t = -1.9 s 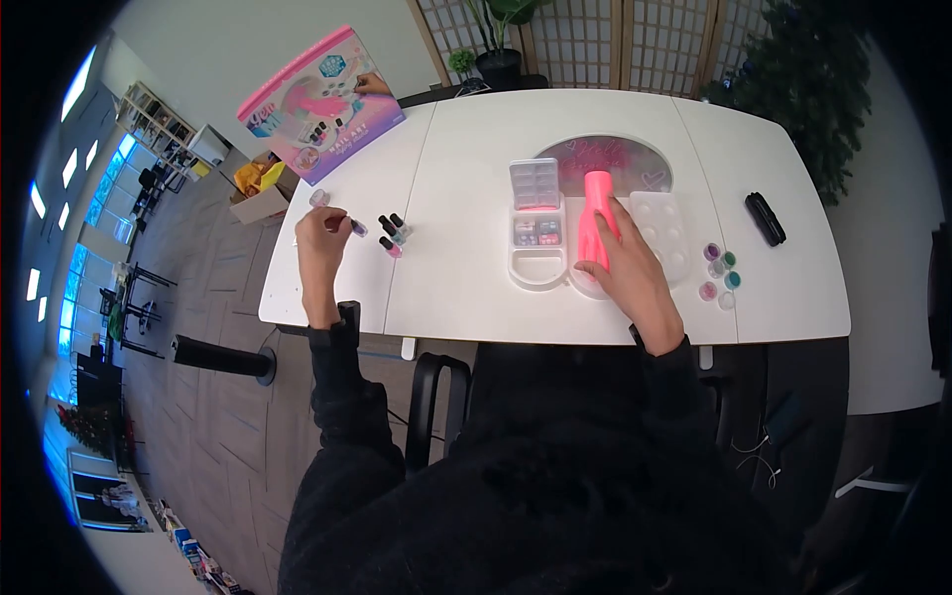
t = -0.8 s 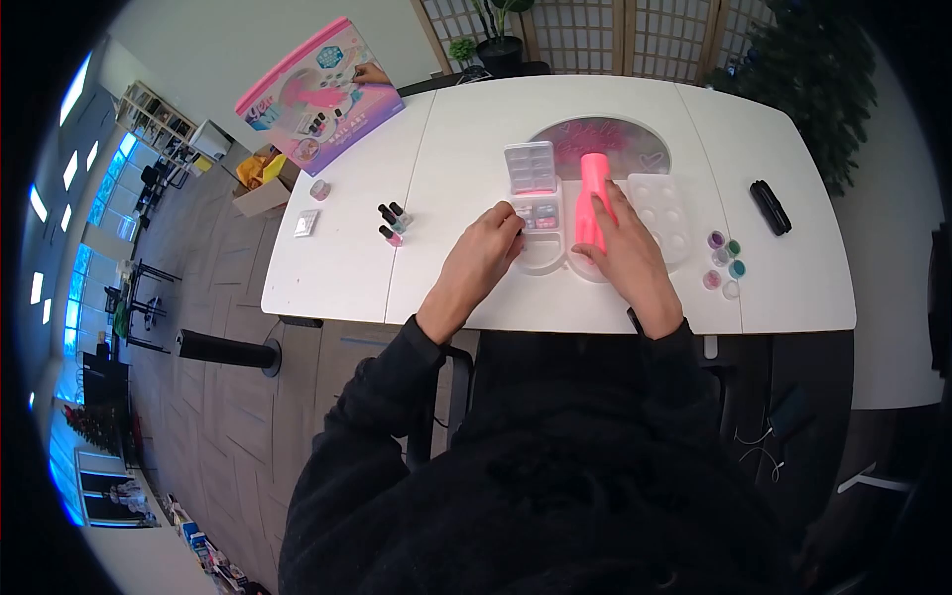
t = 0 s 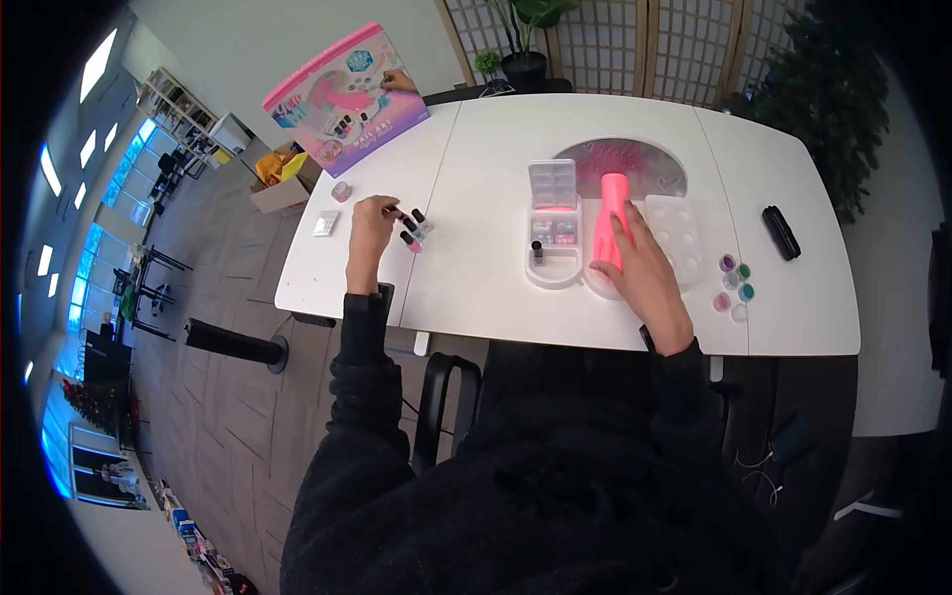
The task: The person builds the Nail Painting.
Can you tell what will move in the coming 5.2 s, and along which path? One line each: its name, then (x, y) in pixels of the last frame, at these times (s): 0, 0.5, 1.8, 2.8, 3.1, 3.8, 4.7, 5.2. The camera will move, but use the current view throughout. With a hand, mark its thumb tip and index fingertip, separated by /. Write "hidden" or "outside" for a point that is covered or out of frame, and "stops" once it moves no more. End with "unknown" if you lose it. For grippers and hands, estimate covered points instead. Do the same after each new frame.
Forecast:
magenta nail polish bottle: (400, 217) (472, 217) (555, 255) stops
silver nail polish bottle: (422, 220) (422, 220) (422, 220) (423, 223) (495, 204) (572, 251) stops
light blue nail polish bottle: (415, 229) (415, 229) (415, 229) (415, 229) (415, 229) (415, 229) (428, 229) (565, 260)
pink nail polish bottle: (411, 242) (411, 242) (411, 242) (411, 242) (411, 242) (411, 242) (427, 245) (546, 281)
left hand: (397, 212)/(400, 201) (458, 207)/(465, 193) (548, 260)/(570, 235) (420, 214)/(420, 201) (484, 201)/(489, 183) (565, 257)/(576, 242) (430, 228)/(427, 225) (559, 262)/(561, 247)
right hand: (595, 260)/(615, 211) (595, 260)/(616, 210) (594, 261)/(616, 210) (598, 259)/(616, 209) (593, 261)/(615, 210) (594, 260)/(616, 211) (595, 261)/(616, 212) (561, 270)/(555, 224)

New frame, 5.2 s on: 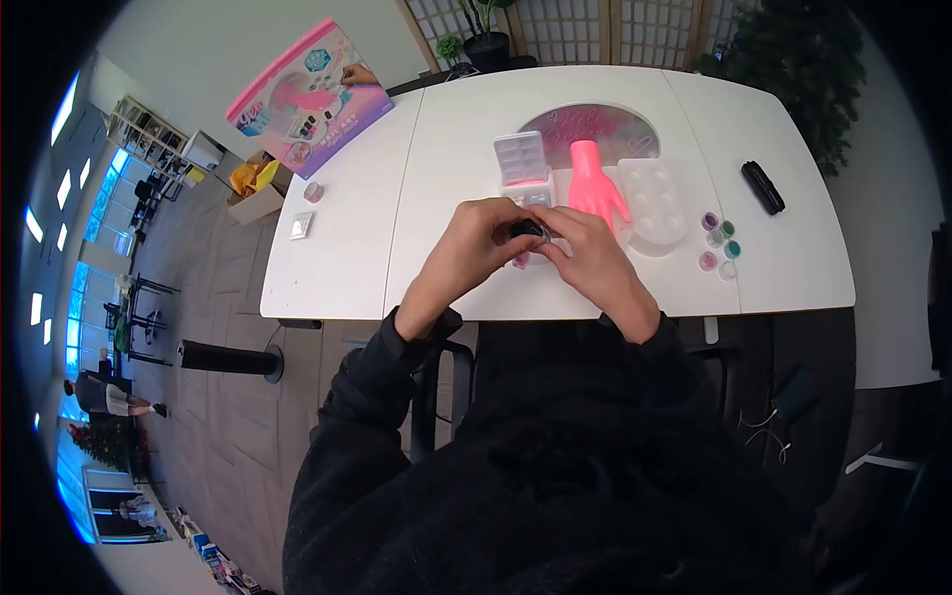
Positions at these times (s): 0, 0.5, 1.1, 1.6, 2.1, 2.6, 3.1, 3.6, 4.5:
pink nail polish bottle: (521, 256) (520, 240) (523, 242) (519, 239) (525, 238) (516, 233) (507, 229) stops
left hand: (532, 235)/(534, 219) (519, 239)/(525, 223) (521, 242)/(520, 227) (520, 238)/(522, 222) (524, 237)/(531, 221) (527, 240)/(532, 222) (520, 210)/(521, 192) (629, 255)/(632, 211) (592, 223)/(601, 196)
right hand: (537, 243)/(525, 197) (550, 232)/(554, 209) (537, 240)/(537, 221) (544, 237)/(545, 229) (567, 220)/(562, 208) (551, 223)/(541, 207) (571, 217)/(554, 192) (655, 258)/(658, 226) (731, 214)/(725, 198)

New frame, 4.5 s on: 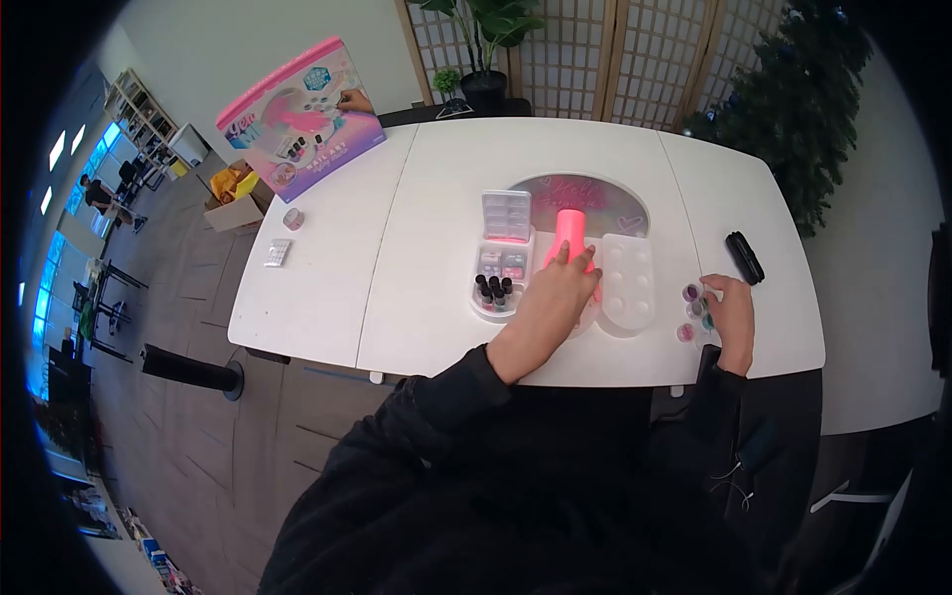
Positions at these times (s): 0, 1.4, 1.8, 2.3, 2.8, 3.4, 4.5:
green glitter jar: hidden hidden (693, 289) (655, 254) (642, 257) stops
right hand: (712, 287)/(709, 270) (687, 284)/(694, 270) (693, 294)/(702, 284) (658, 260)/(664, 249) (645, 261)/(646, 252) (705, 305)/(707, 290) (688, 297)/(694, 288)

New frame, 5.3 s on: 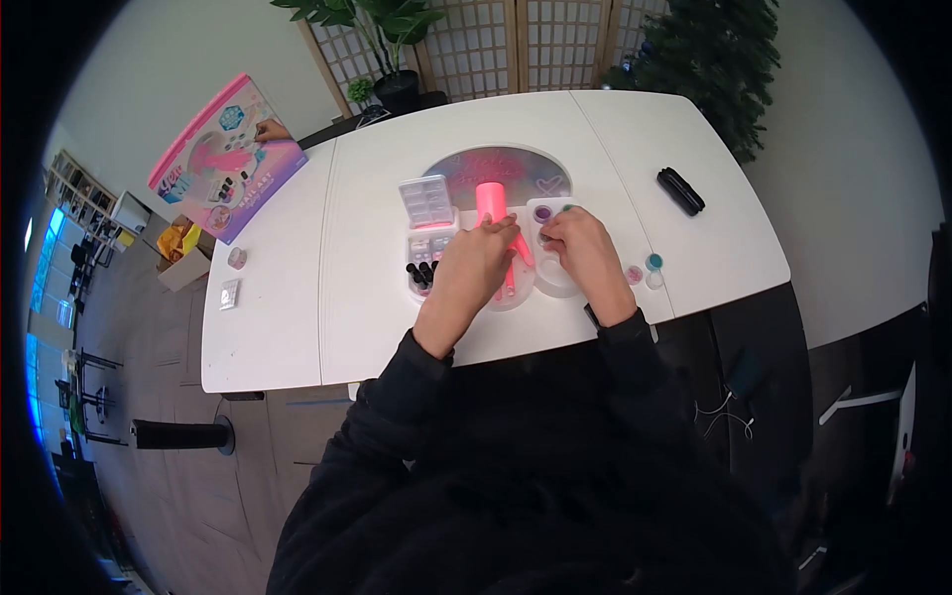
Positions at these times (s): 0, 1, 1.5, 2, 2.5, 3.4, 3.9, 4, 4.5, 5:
teal glitter jar: (654, 262) (594, 234) (576, 232) stops
pink glitter jar: (634, 274) hidden hidden (617, 252) (554, 266) stops
white glitter jar: (654, 281) (654, 281) (654, 281) (654, 281) (654, 281) (598, 261) (584, 257) stops
left hand: (505, 252)/(513, 229) (505, 246)/(513, 227) (505, 247)/(513, 225) (504, 248)/(509, 228) (506, 247)/(512, 229) (513, 243)/(521, 219) (511, 238)/(517, 200) (516, 232)/(518, 187) (518, 248)/(522, 201) (508, 231)/(491, 190)
right hand: (553, 239)/(548, 226) (588, 235)/(589, 216) (589, 247)/(590, 228) (613, 260)/(618, 239) (554, 269)/(557, 260) (597, 266)/(600, 244) (580, 261)/(582, 242) (582, 256)/(589, 239) (640, 215)/(652, 210) (556, 248)/(549, 217)

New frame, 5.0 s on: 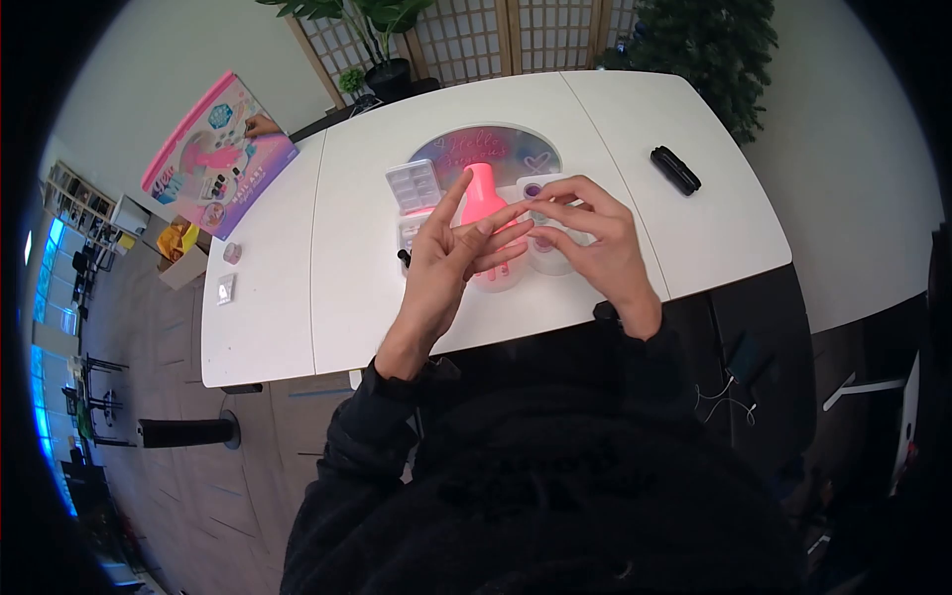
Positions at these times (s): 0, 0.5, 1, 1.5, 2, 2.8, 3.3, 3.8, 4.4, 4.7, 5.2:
small artificial nail: (530, 208) (515, 218) (482, 231) (465, 231) (479, 256) (495, 273) (485, 273) (484, 270) (483, 268) (483, 266) (491, 267)
left hand: (487, 212)/(472, 172) (489, 221)/(470, 173) (478, 232)/(479, 221) (463, 223)/(464, 219) (472, 247)/(464, 244) (491, 274)/(479, 264) (487, 272)/(478, 263) (484, 272)/(478, 266) (477, 268)/(460, 260) (481, 263)/(467, 255) (482, 261)/(475, 253)
right hand: (539, 228)/(529, 196) (523, 213)/(530, 207) (497, 233)/(481, 223) (488, 274)/(466, 226) (505, 249)/(492, 204) (519, 258)/(493, 248) (519, 260)/(493, 248) (518, 262)/(494, 246) (519, 252)/(497, 242) (502, 259)/(494, 237) (501, 260)/(493, 230)

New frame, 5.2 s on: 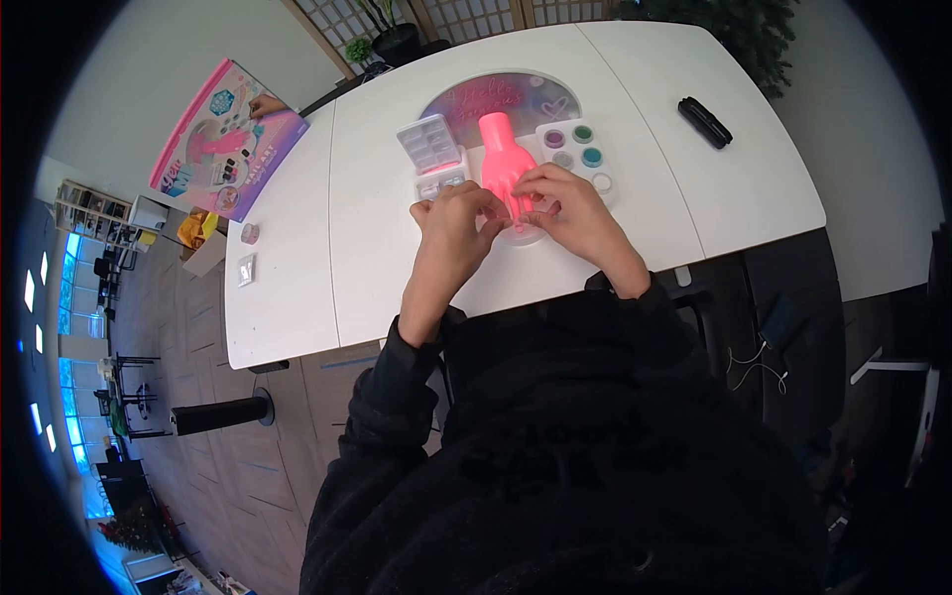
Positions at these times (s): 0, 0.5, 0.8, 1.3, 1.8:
left hand: (505, 221)/(496, 213) (503, 219)/(498, 210) (507, 218)/(500, 210) (502, 215)/(495, 207) (451, 189)/(442, 187)
right hand: (525, 218)/(515, 187) (526, 220)/(513, 187) (526, 219)/(513, 185) (529, 218)/(513, 186) (695, 132)/(702, 109)

